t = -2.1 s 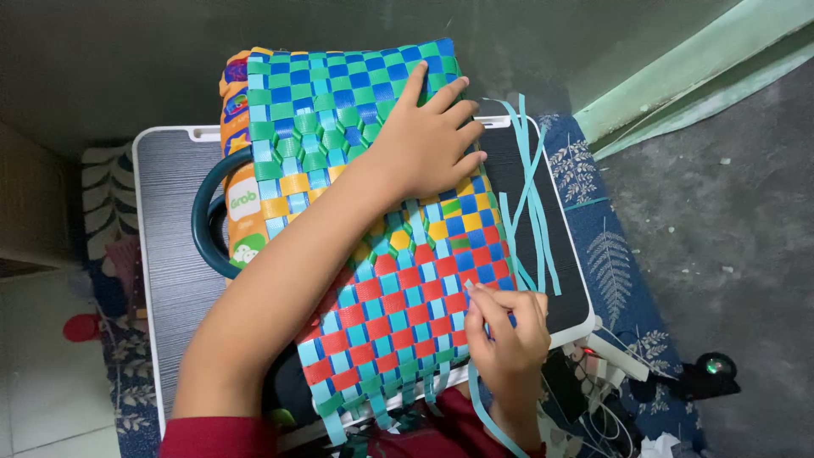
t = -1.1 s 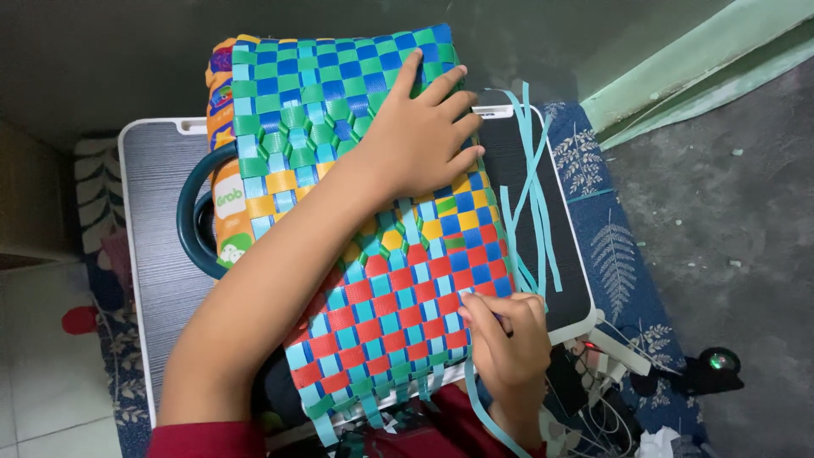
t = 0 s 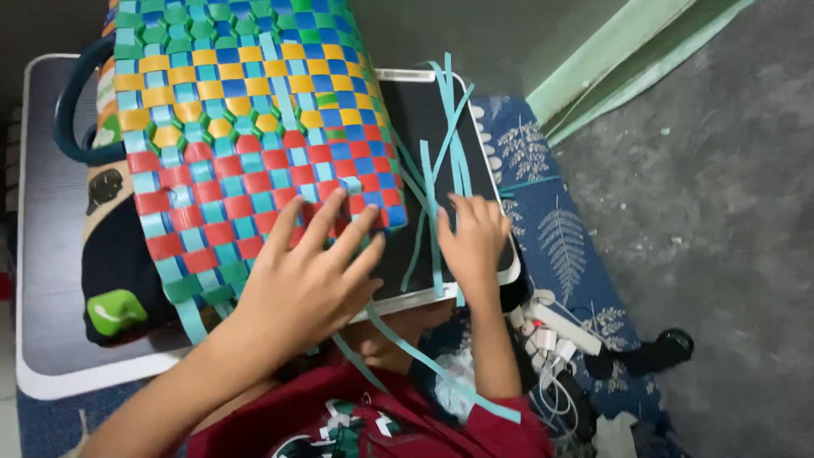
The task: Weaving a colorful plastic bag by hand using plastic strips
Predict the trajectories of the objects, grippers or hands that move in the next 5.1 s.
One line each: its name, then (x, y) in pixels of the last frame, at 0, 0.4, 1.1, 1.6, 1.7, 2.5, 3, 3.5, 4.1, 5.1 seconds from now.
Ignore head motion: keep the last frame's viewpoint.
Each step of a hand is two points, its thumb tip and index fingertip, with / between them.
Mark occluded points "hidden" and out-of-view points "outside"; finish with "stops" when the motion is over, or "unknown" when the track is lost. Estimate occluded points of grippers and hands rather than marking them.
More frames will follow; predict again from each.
colorful woven plastic bag: (254, 134) (260, 174) (259, 169) (263, 165) (260, 163) (262, 152) (255, 161) (258, 153) (259, 154) (273, 156)
short light blue plastic strip: (431, 216) (438, 215) (440, 171) (409, 123) (407, 124) (398, 107) (420, 108) (515, 215) (478, 198) (478, 198)
left hand: (380, 278)/(377, 237) (384, 252)/(343, 204) (379, 263)/(336, 221) (361, 224)/(355, 213) (367, 225)/(351, 214) (389, 227)/(350, 201) (374, 250)/(350, 217) (382, 253)/(338, 204) (282, 130)/(250, 77) (232, 31)/(204, 10)
right hand: (442, 211)/(450, 196) (422, 179)/(427, 167) (410, 129)/(420, 145) (359, 179)/(374, 180) (354, 173)/(370, 174) (340, 158)/(363, 155) (361, 164)/(366, 134) (427, 242)/(435, 219) (335, 236)/(368, 113) (328, 209)/(379, 121)

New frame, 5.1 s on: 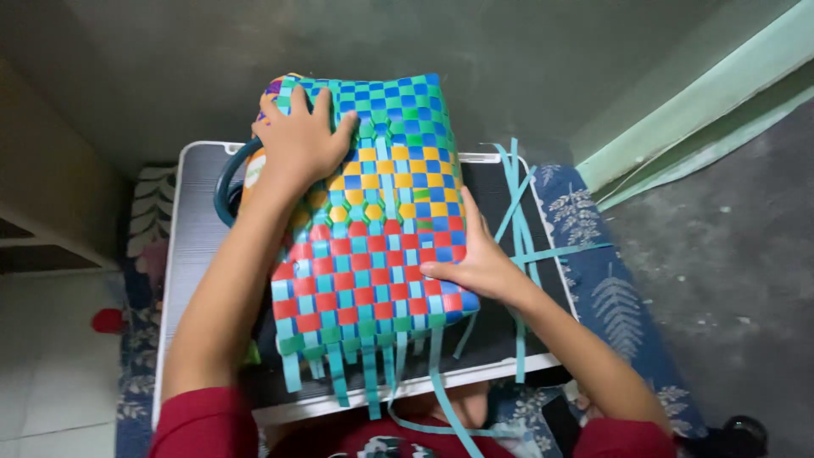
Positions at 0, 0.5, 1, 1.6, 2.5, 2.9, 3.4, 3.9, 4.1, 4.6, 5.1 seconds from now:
long light blue plastic strip: (435, 363) (437, 363) (438, 350) (443, 327) (442, 330) (446, 336) (448, 338) stops
left hand: (352, 112)/(325, 91) (349, 113)/(325, 92) (350, 114)/(329, 93) (351, 116)/(338, 94) (352, 113)/(339, 88) (354, 117)/(339, 92) stops
right hand: (424, 266)/(465, 186) (426, 255)/(421, 231) (429, 248)/(436, 242) (426, 218)/(447, 175) (437, 239)/(436, 236) (435, 239)/(431, 236) (435, 239)/(436, 233) (438, 240)/(434, 232) (430, 234)/(432, 227) (436, 241)/(443, 230) (436, 244)/(444, 228)

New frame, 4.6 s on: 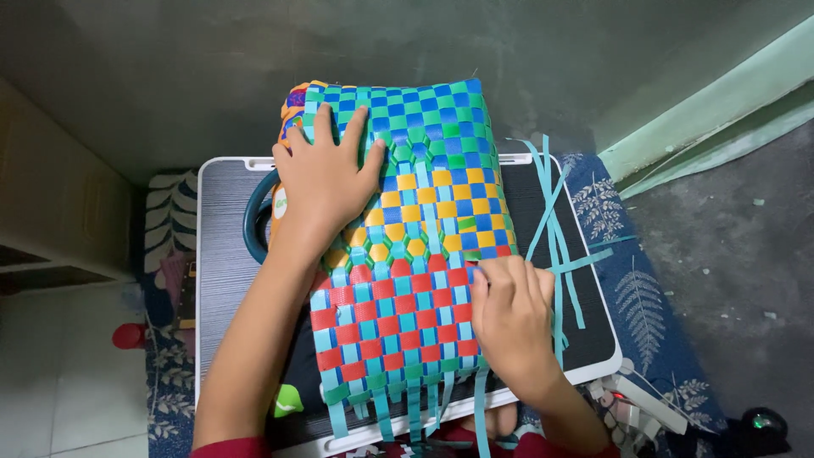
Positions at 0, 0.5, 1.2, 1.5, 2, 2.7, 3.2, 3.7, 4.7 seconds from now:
long light blue plastic strip: (482, 369) (481, 370) (479, 372) (483, 369) (484, 348) (482, 326) stops
right hand: (473, 276)/(483, 267) (474, 280)/(483, 263) (470, 273)/(470, 273) (466, 262)/(481, 238) (460, 278)/(469, 248) (464, 236)/(471, 214) (467, 228)/(481, 220) (475, 211)/(498, 226) (479, 242)/(472, 241)

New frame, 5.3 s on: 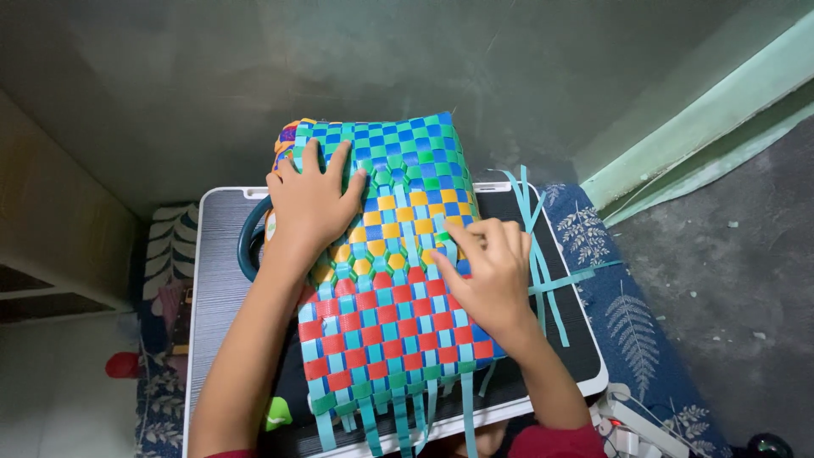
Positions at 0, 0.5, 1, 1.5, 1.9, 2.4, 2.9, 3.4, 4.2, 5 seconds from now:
colorful woven plastic bag: (389, 261) (391, 260) (386, 246) (383, 246) (380, 256) (384, 255) (385, 255) (387, 257) (367, 273) (371, 276)
long light blue plastic strip: (463, 336) (460, 323) (460, 296) (453, 292) (448, 305) (450, 311) (451, 312) (454, 314) (424, 346) (399, 348)
short light blue plastic strip: (549, 285) (549, 285) (549, 285) (549, 285) (549, 285) (549, 285) (549, 285) (549, 285) (549, 285) (531, 274)
left hand: (361, 170)/(344, 145) (360, 171)/(343, 146) (348, 159)/(326, 133) (345, 166)/(321, 137) (352, 171)/(331, 140) (354, 172)/(336, 142) (354, 171)/(337, 142) (357, 173)/(339, 143) (378, 200)/(372, 189) (415, 287)/(412, 236)
right hand: (436, 251)/(445, 227) (448, 222)/(432, 204) (431, 184)/(440, 186) (423, 182)/(435, 168) (423, 212)/(430, 192) (441, 220)/(433, 219) (433, 222)/(431, 218) (433, 217)/(429, 219) (422, 251)/(429, 238) (542, 270)/(537, 258)

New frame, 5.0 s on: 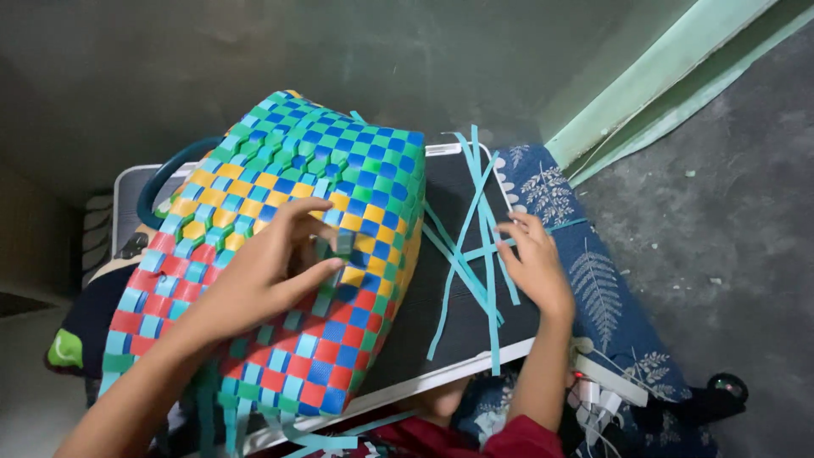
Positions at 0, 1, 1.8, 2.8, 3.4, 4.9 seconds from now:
colorful woven plastic bag: (280, 254) (274, 259) (269, 258) (274, 265) stops
short light blue plastic strip: (490, 248) (433, 142) (413, 117) (388, 156) stops
left hand: (332, 265)/(328, 209) (348, 299)/(361, 283) (341, 262)/(337, 260) (339, 252)/(344, 250) (337, 250)/(338, 250) (340, 254)/(343, 241)
right hand: (499, 243)/(494, 232) (374, 191)/(391, 198) (365, 189)/(399, 182) (349, 191)/(370, 194) (347, 196)/(369, 196) (346, 149)/(364, 165)

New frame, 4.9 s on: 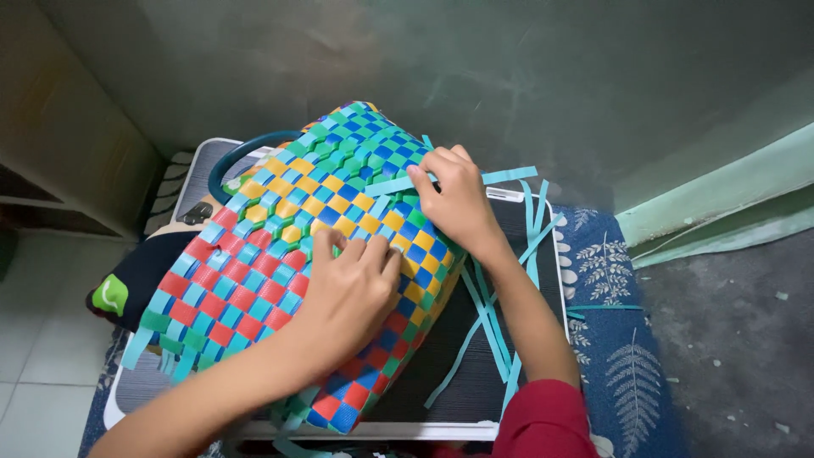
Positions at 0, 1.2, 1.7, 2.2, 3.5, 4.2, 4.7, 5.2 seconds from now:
short light blue plastic strip: (452, 181) (456, 190) (435, 191) (431, 192) (456, 198) stops
left hand: (381, 266)/(388, 253) (386, 262)/(385, 263) (387, 258)/(376, 289) (386, 262)/(385, 258) (377, 266)/(375, 278) (380, 275)/(380, 278) (380, 275)/(381, 276) (379, 271)/(383, 271)
right hand: (410, 165)/(424, 184) (425, 210)/(423, 213) (420, 206)/(426, 212) (405, 218)/(415, 225) (401, 225)/(430, 227) (403, 217)/(415, 222) (403, 221)/(419, 225) (401, 213)/(418, 224)

